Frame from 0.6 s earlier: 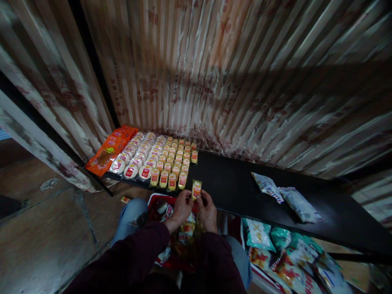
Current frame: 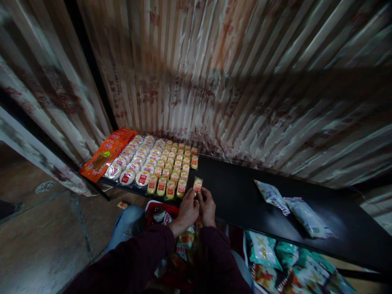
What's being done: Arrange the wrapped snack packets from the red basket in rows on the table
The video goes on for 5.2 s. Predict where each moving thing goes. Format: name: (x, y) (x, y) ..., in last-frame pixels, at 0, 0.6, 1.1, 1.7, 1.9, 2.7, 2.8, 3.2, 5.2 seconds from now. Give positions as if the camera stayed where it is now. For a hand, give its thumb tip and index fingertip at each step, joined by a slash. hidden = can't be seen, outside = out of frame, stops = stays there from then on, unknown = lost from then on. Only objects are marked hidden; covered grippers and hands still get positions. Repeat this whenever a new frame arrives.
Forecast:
yellow snack packet with red label: (197, 185) (196, 175) (195, 170) stops
left hand: (196, 202)/(197, 190) (201, 187)/(199, 179) (201, 183)/(198, 176) (201, 181)/(197, 175) (201, 181)/(199, 174) (201, 179)/(196, 173) (201, 179)/(196, 173) (201, 187)/(200, 181) unknown
right hand: (199, 192)/(200, 189) (199, 181)/(199, 178) (197, 178)/(197, 173) (197, 179)/(196, 175) (198, 176)/(198, 173) (201, 165)/(197, 162) (201, 165)/(197, 162) (206, 174)/(203, 172) (176, 251)/(177, 240)

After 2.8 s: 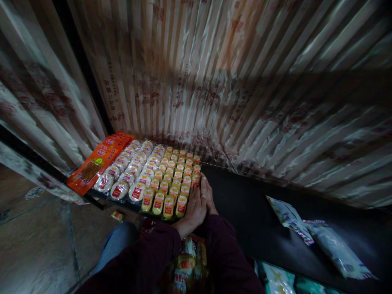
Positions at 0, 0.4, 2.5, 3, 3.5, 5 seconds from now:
yellow snack packet with red label: hidden hidden (172, 278) (172, 274) (171, 269) (165, 273)
left hand: (204, 196)/(198, 187) (205, 206)/(202, 197) unknown
right hand: (204, 178)/(199, 173) (210, 189)/(207, 185) (173, 288)/(174, 270) (171, 287)/(174, 263) unknown

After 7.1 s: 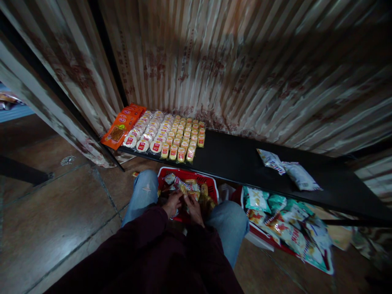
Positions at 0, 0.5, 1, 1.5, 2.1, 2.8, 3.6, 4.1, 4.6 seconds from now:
yellow snack packet with red label: (183, 190) (188, 191) (193, 189) (197, 187) (202, 175) (206, 160) (204, 150) (202, 148) (201, 147)
left hand: (183, 192)/(181, 194) (186, 194)/(184, 192) (186, 195)/(190, 190) (190, 193)/(195, 187) (195, 184)/(200, 177) (200, 173)/(206, 165) (204, 160)/(208, 156) (205, 159)/(205, 153) (206, 159)/(205, 153)
right hand: (185, 196)/(184, 193) (188, 196)/(189, 190) (194, 195)/(193, 191) (197, 193)/(197, 188) (203, 182)/(204, 178) (206, 166)/(207, 163) (204, 156)/(205, 153) stops

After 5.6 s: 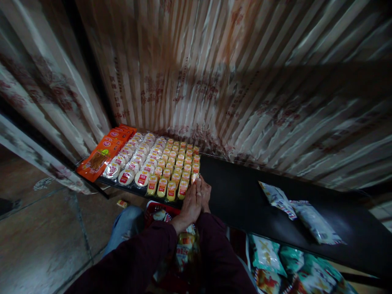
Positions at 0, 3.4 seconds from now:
left hand: (200, 194)/(199, 185) (171, 240)/(168, 237)
right hand: (199, 181)/(197, 177) (173, 248)/(171, 242)

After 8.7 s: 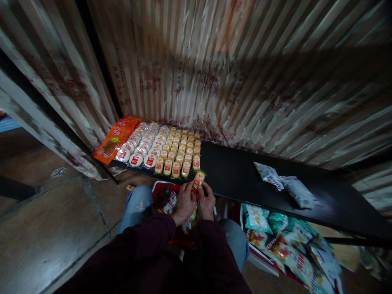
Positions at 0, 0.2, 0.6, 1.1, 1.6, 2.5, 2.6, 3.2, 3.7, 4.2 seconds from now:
yellow snack packet with red label: (198, 180) (198, 177) (197, 170) (196, 169) (196, 169) (195, 164) stops
left hand: (191, 194)/(195, 181) (192, 194)/(196, 179) (193, 192)/(197, 178) (193, 191)/(197, 178) (192, 190)/(197, 178) (195, 187)/(198, 175) (196, 186)/(197, 174) (194, 186)/(196, 173) (193, 186)/(195, 174) (197, 161)/(198, 150)
right hand: (200, 187)/(201, 182) (199, 183)/(201, 179) (199, 177)/(199, 174) (198, 176)/(198, 173) (206, 172)/(204, 170) (205, 161)/(203, 159) (205, 160)/(203, 157) (201, 161)/(201, 158) (203, 165)/(202, 162) (208, 154)/(206, 152)

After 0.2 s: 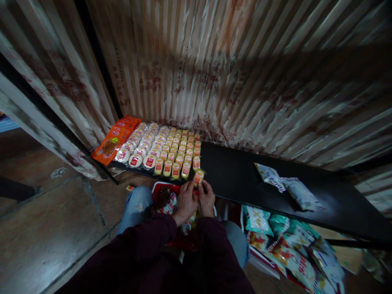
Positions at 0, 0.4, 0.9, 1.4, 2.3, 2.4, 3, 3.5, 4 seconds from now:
yellow snack packet with red label: (198, 178) (197, 172) (196, 171) (196, 170) (195, 165) stops
left hand: (192, 195)/(196, 181) (193, 194)/(197, 179) (193, 192)/(197, 179) (192, 191)/(197, 179) (195, 189)/(198, 176) (196, 187)/(197, 175) (194, 188)/(196, 174) (193, 188)/(195, 175) (197, 162)/(198, 151)
right hand: (199, 184)/(201, 180) (199, 178)/(199, 175) (198, 178)/(198, 174) (206, 174)/(204, 171) (205, 162)/(203, 160) (205, 161)/(203, 158) (201, 162)/(201, 159) (203, 166)/(202, 163) (208, 155)/(206, 153)

